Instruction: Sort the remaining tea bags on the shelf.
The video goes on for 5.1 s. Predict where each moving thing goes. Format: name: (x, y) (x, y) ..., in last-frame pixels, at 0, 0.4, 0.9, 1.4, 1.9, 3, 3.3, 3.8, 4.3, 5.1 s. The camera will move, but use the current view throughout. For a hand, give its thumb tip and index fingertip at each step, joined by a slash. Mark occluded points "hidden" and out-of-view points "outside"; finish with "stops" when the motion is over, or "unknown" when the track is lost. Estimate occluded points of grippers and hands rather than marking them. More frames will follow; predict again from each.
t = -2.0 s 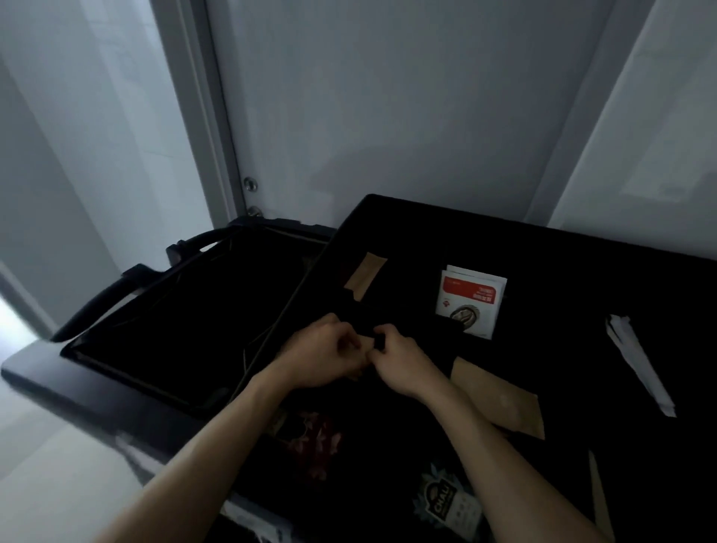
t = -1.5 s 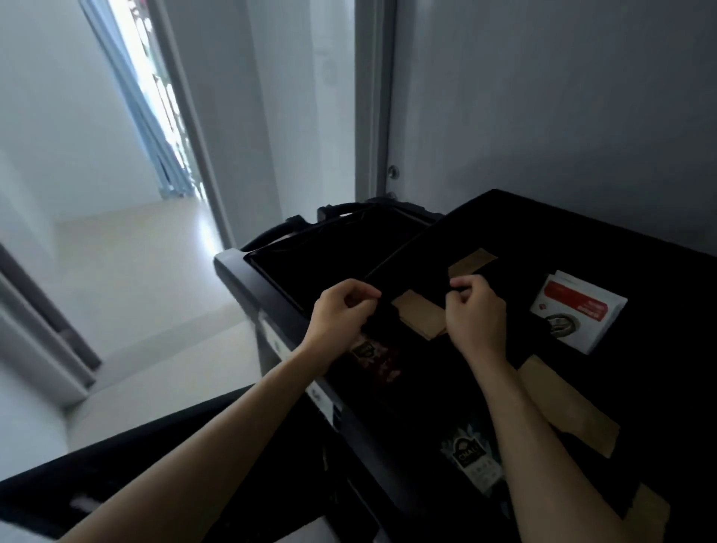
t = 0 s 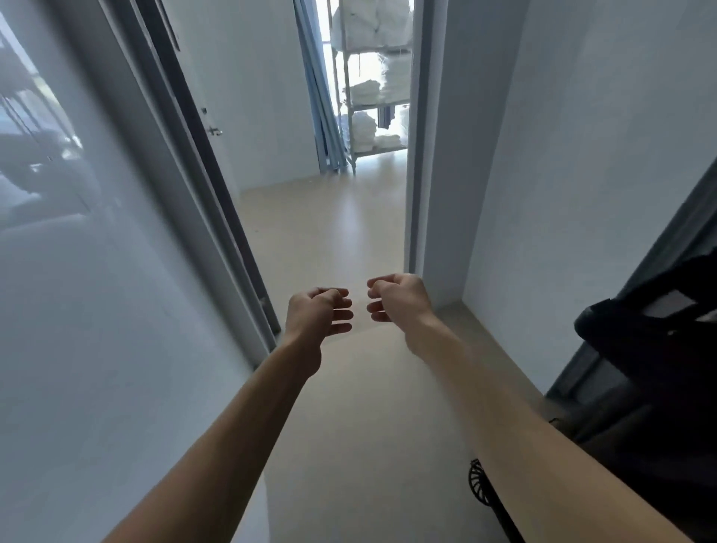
left hand: (333, 300)/(347, 296) (341, 255)/(352, 253) (347, 231)/(355, 229) (338, 229)/(344, 229) (332, 191)/(337, 191) (340, 95)/(344, 94) (354, 78)/(357, 76) (380, 60)/(383, 59) (417, 58)/(420, 57) (450, 70)/(451, 70)
right hand: (378, 288)/(369, 287) (378, 250)/(369, 257) (377, 229)/(364, 239) (356, 222)/(347, 229) (341, 187)/(334, 194) (351, 95)/(346, 99) (363, 77)/(359, 81) (387, 57)/(384, 59) (423, 57)/(420, 58) (451, 73)/(451, 74)

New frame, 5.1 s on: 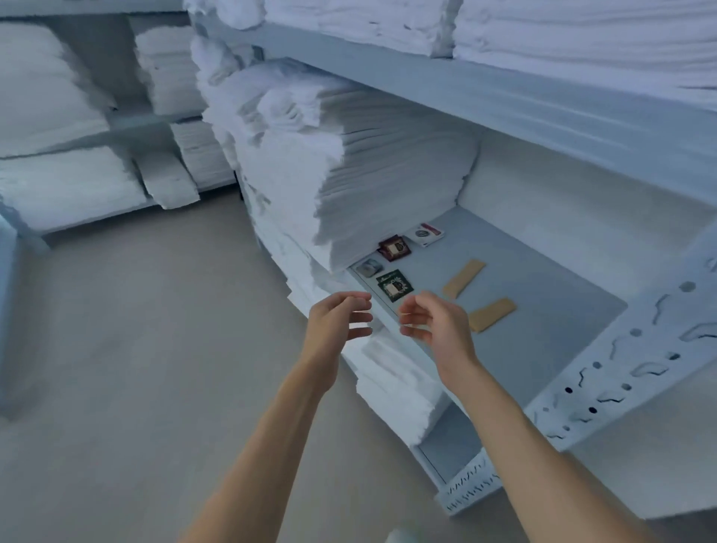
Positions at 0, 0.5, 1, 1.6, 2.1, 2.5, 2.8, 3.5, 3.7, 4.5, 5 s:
green CHALI tea bag stack: (394, 286) (394, 286) (394, 286) (399, 287) (400, 287) (413, 268) (425, 279) (500, 486) outside outside hidden
stack of wide brown paper packets: (418, 309) (418, 309) (418, 309) (422, 307) (420, 302) (434, 292) (443, 302) outside outside hidden hidden
left hand: (358, 304)/(371, 300) (351, 257)/(356, 261) (384, 271)/(382, 271) (399, 286)/(394, 269) (393, 284)/(397, 281) (415, 267)/(420, 265) (426, 279)/(435, 280) (497, 511)/(512, 503) outside unknown
right hand: (416, 302)/(402, 307) (400, 267)/(394, 267) (415, 294)/(410, 294) (417, 304)/(436, 324) (415, 302)/(423, 310) (429, 288)/(441, 297) (438, 297)/(452, 308) outside outside unknown

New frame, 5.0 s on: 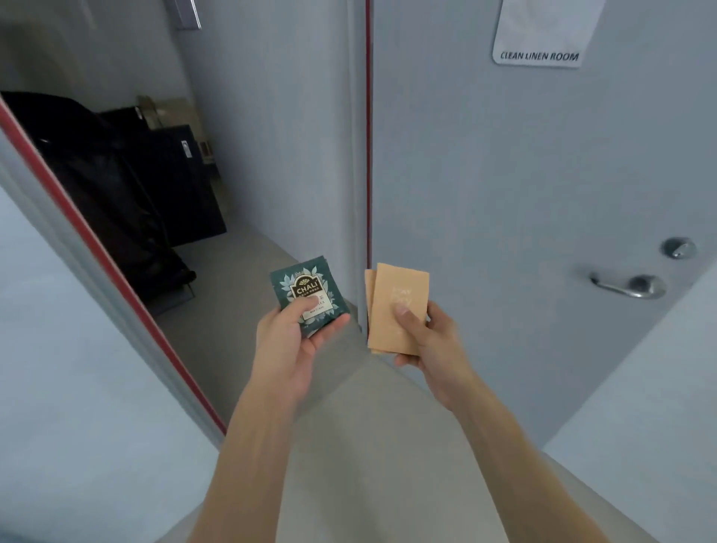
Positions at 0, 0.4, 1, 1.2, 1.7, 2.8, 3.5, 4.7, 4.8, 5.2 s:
green CHALI tea bag stack: (308, 297) (298, 214) (249, 149) (248, 143) (232, 118) (195, 95) (154, 94) (111, 100) (106, 100) (77, 93)
stack of wide brown paper packets: (398, 310) (357, 219) (287, 146) (282, 141) (262, 118) (218, 97) (175, 95) (111, 104) (107, 103) (81, 91)
left hand: (317, 302)/(319, 292) (303, 218)/(304, 214) (253, 152)/(254, 149) (251, 145)/(252, 142) (235, 119)/(235, 119) (197, 96)/(197, 95) (157, 95)/(156, 94) (112, 102)/(110, 103) (108, 103)/(105, 103) (79, 95)/(75, 95)
right hand: (396, 305)/(396, 305) (357, 216)/(357, 219) (284, 142)/(287, 148) (281, 137)/(282, 143) (262, 116)/(262, 118) (218, 95)/(217, 96) (176, 95)/(174, 95) (112, 100)/(108, 101) (108, 99)/(105, 100) (83, 88)/(75, 86)

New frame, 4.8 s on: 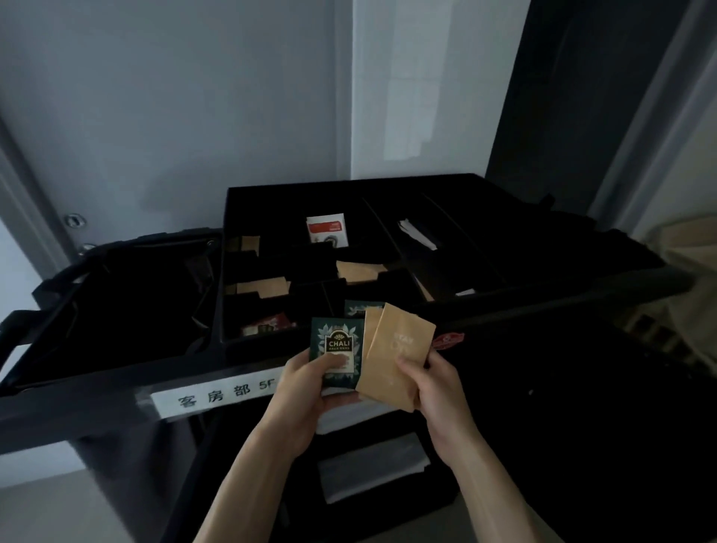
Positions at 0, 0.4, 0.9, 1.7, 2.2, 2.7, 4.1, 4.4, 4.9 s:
green CHALI tea bag stack: (337, 352) (347, 273) (309, 239) (323, 245) (318, 243) (319, 242) (371, 302) (372, 302) (367, 309)
stack of wide brown paper packets: (395, 356) (401, 278) (374, 218) (354, 271) (347, 269) (348, 276) (367, 261) stops
left hand: (341, 359)/(348, 352) (352, 281)/(358, 274) (308, 248)/(310, 241) (322, 253)/(323, 248) (320, 253)/(317, 249) (321, 252)/(318, 245) (371, 306)/(366, 289) (370, 313)/(364, 296) (349, 309)/(354, 305)
right hand: (397, 356)/(392, 346) (398, 277)/(401, 259) (376, 218)/(377, 198) (342, 260)/(332, 241) (343, 283)/(334, 247) (342, 269)/(329, 254) (368, 316)/(361, 306) (372, 312)/(363, 297) (368, 301)/(360, 303)

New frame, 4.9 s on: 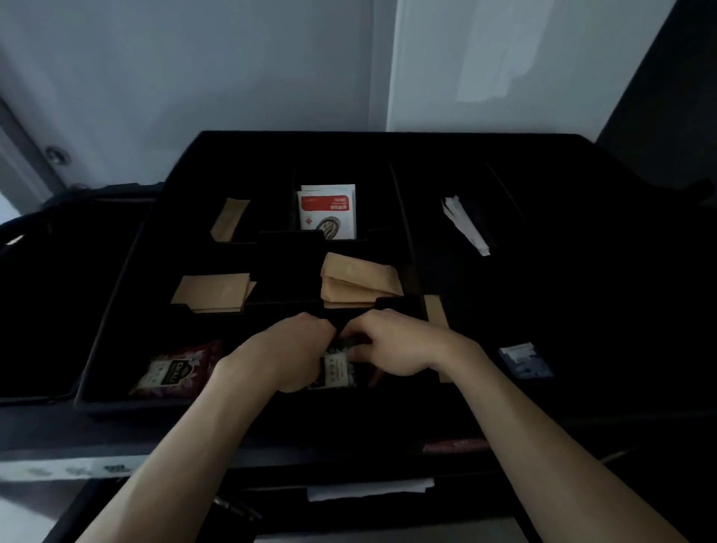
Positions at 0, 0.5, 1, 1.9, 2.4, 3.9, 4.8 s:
left hand: (316, 354)/(330, 342) (301, 332)/(317, 293) (69, 397)/(102, 372) unknown
right hand: (346, 348)/(338, 343) (372, 277)/(354, 281) (266, 322)/(252, 332) unknown

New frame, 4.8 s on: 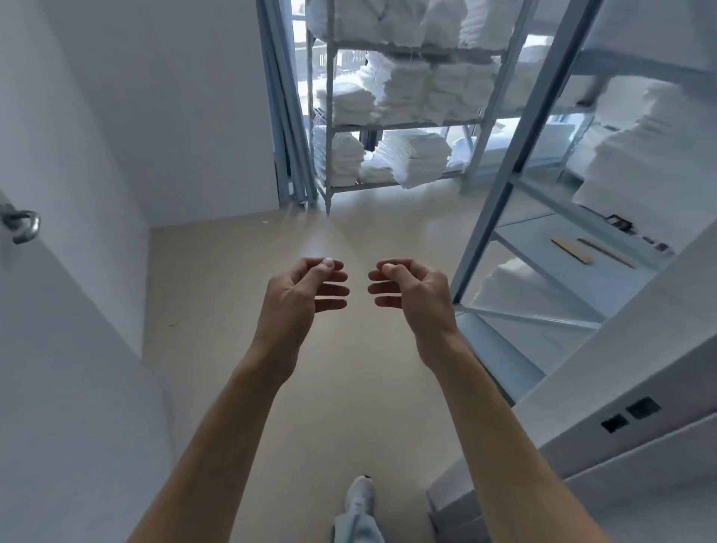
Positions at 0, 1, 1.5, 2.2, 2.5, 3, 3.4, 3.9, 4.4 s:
left hand: (321, 265)/(341, 269) (365, 126)/(372, 129) (399, 144)/(402, 146) (455, 123)/(457, 125) (481, 109)/(482, 111) (530, 108)/(529, 111) (564, 119)/(563, 124) (599, 128)/(595, 132) (590, 165)/(586, 166)
right hand: (389, 265)/(378, 266) (396, 135)/(390, 136) (415, 150)/(411, 149) (466, 129)/(463, 129) (490, 118)/(487, 118) (530, 119)/(528, 118) (561, 128)/(559, 126) (587, 138)/(586, 137) (578, 169)/(578, 170)

